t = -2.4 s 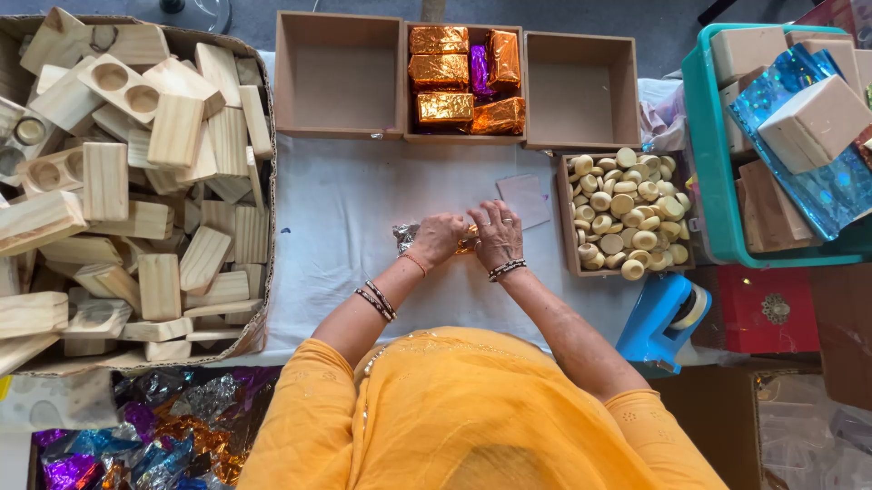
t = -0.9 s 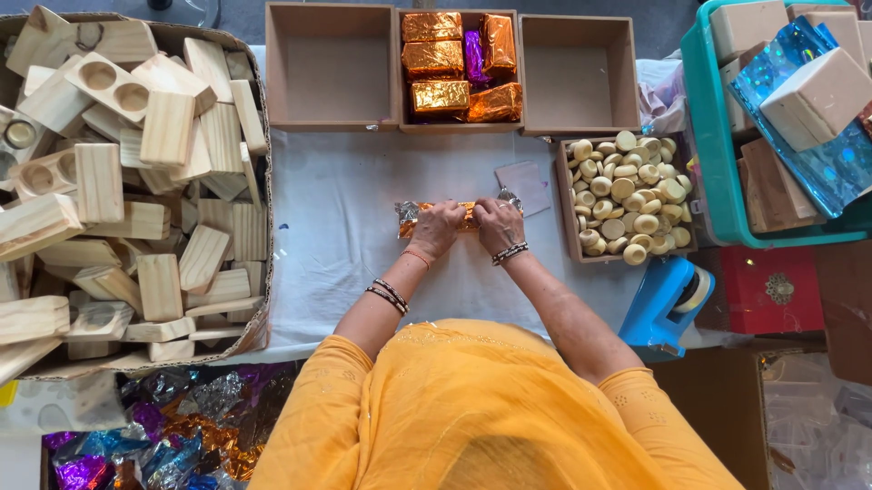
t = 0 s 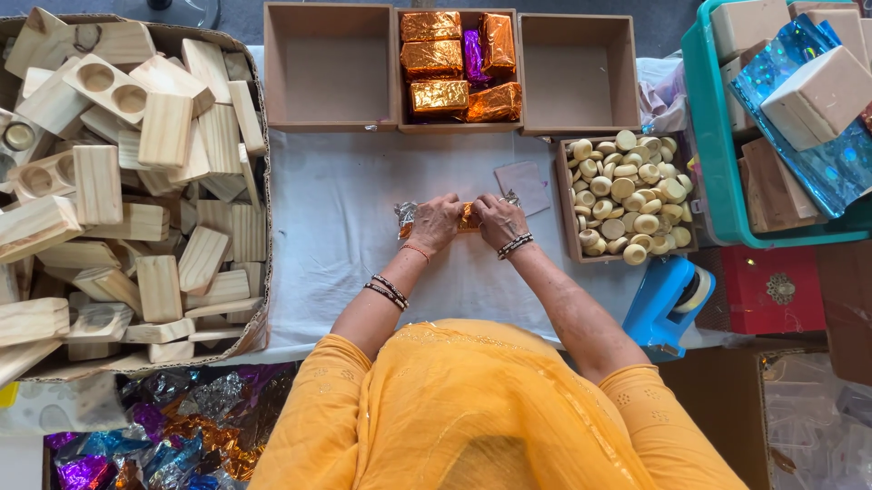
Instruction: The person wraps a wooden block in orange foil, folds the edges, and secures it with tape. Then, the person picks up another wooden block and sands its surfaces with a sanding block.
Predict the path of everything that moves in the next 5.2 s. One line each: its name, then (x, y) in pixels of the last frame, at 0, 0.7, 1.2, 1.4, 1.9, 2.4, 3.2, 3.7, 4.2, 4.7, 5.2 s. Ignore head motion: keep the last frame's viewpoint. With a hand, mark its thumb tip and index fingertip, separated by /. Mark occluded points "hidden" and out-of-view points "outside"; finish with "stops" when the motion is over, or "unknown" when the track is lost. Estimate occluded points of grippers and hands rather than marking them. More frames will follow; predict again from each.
left hand: (459, 212)/(460, 213) (454, 222)/(457, 219) (459, 217)/(458, 218) (462, 214)/(459, 214) (460, 215)/(460, 214) (466, 233)/(459, 223) (459, 222)/(456, 221) (461, 225)/(455, 222) (454, 215)/(457, 207) (413, 236)/(412, 225) (448, 225)/(454, 217)

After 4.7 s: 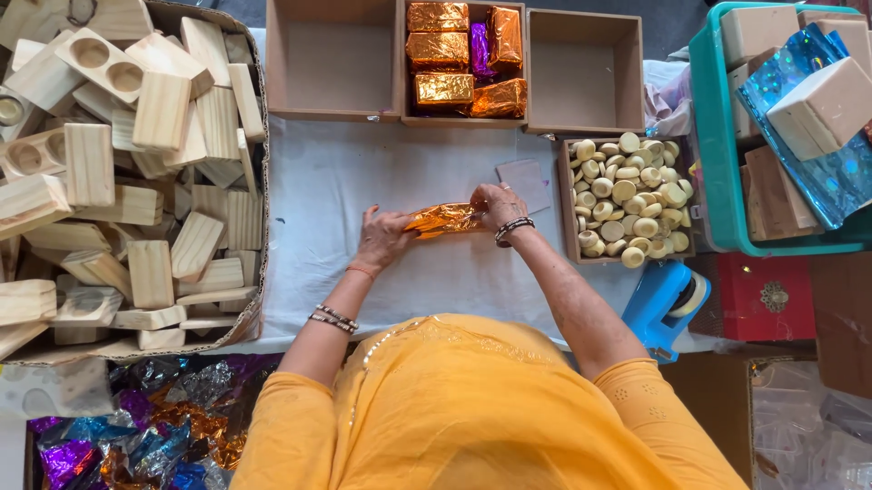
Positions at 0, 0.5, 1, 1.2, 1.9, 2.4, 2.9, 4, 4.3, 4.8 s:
wooden block wrapped in orange foil: (448, 219) (452, 219) (452, 218) (451, 219) (454, 217) (462, 220) stops
left hand: (416, 232)/(415, 221) (452, 222)/(458, 214) (462, 230)/(469, 215) (460, 216)/(468, 204) (459, 214)/(464, 218) stops
right hand: (476, 217)/(475, 200) (476, 215)/(476, 201) (473, 218)/(478, 202) (473, 218)/(477, 202) (504, 198)/(501, 189) (583, 299)/(583, 299) (677, 359)/(676, 370) (696, 339)/(692, 342) (688, 350)/(684, 354) (663, 353)/(659, 358)

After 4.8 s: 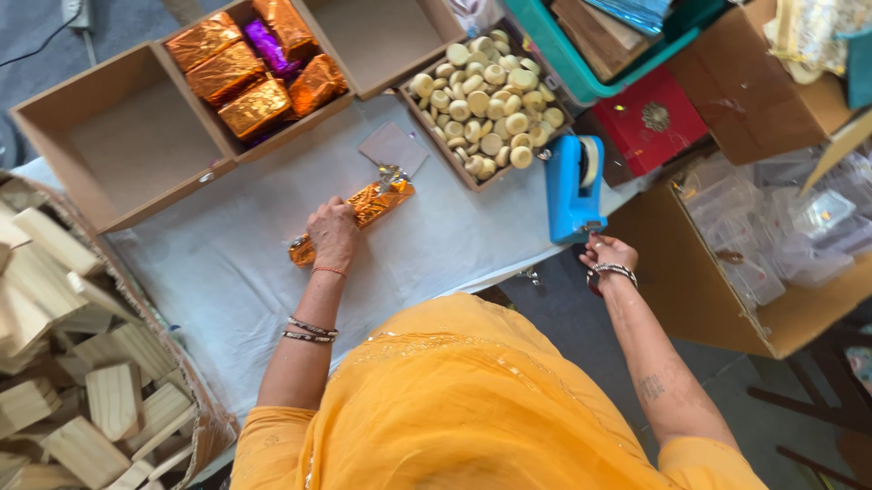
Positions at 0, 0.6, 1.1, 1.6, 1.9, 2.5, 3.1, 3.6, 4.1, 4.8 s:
left hand: (349, 215)/(352, 215) (347, 216)/(351, 215) (351, 219)/(356, 219) (352, 221)/(354, 220) (353, 220)/(355, 220) (359, 221)/(358, 219) (355, 221)/(356, 219) (346, 222)/(343, 194) (343, 234)/(323, 221) (360, 245)/(351, 232)
right hand: (592, 233)/(591, 239) (595, 236)/(596, 240) (466, 225)/(464, 222) (369, 203)/(370, 204) (368, 209)/(374, 208) (367, 211)/(376, 209) (371, 219)/(390, 217) (394, 231)/(403, 233) (386, 226)/(382, 218) (380, 232)/(377, 213)

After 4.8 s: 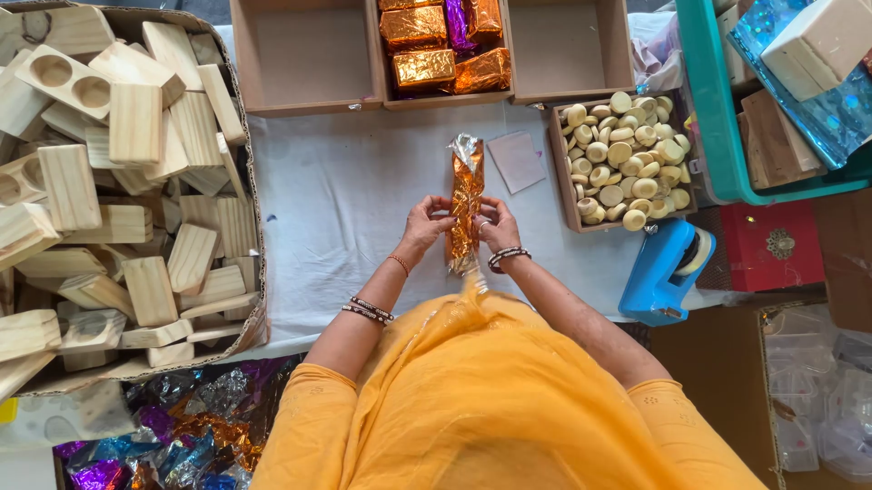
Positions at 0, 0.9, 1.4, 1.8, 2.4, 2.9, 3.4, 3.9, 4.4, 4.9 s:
left hand: (453, 219)/(451, 204) (464, 239)/(468, 231) (460, 252)/(466, 245) (462, 249)/(464, 246) (460, 233)/(464, 221) (459, 212)/(455, 192) (459, 206)/(459, 195) (460, 200)/(447, 185) (464, 205)/(454, 199) (462, 203)/(446, 175)
right hand: (475, 216)/(479, 199) (482, 201)/(483, 193) (474, 215)/(477, 205) (494, 226)/(482, 210) (478, 229)/(474, 217) (477, 216)/(474, 188) (481, 208)/(475, 178) (467, 204)/(482, 181) stops

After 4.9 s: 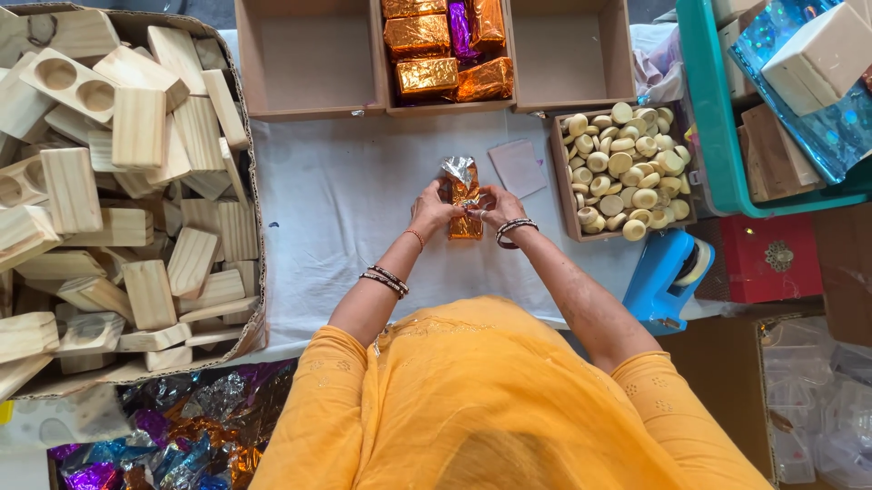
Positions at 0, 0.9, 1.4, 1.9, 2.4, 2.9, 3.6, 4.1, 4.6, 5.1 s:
left hand: (463, 211)/(447, 183) (460, 209)/(451, 201) (460, 207)/(467, 205) (459, 211)/(465, 207) (458, 210)/(465, 207) (458, 211)/(466, 207) (458, 217)/(468, 192) (460, 220)/(463, 191) (461, 218)/(457, 207) (457, 213)/(458, 208)
right hand: (470, 216)/(479, 192) (466, 212)/(479, 205) (470, 183)/(491, 174) (482, 164)/(487, 164) (475, 175)/(466, 172) (474, 162)/(488, 157) (491, 188)/(488, 212) (478, 191)/(483, 190) (476, 213)/(478, 209) (471, 222)/(470, 214)

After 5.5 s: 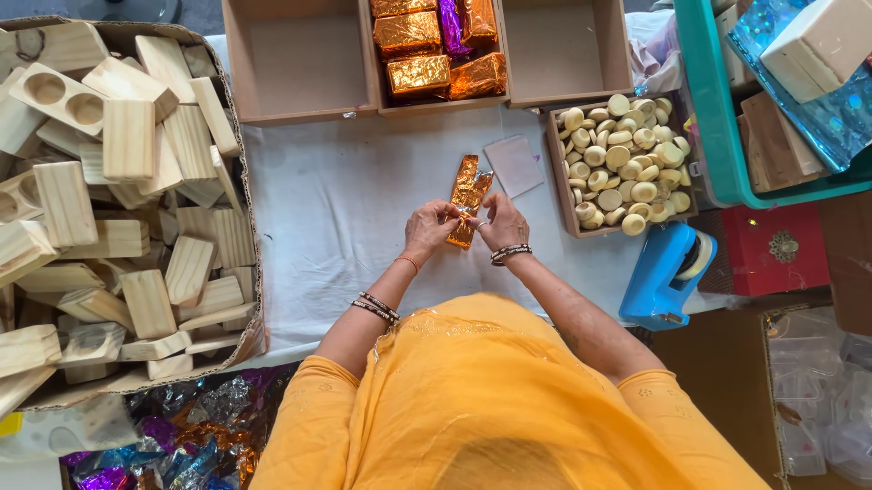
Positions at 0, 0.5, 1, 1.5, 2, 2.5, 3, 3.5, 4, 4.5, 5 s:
right hand: (469, 221)/(488, 205) (560, 220)/(560, 221) (703, 297)/(708, 303) (679, 306)/(676, 308) (692, 315)/(689, 318) (674, 331)/(671, 334) (647, 346)/(649, 349) (496, 220)/(500, 221) (469, 217)/(475, 208) (471, 219)/(480, 212) (469, 219)/(480, 194)

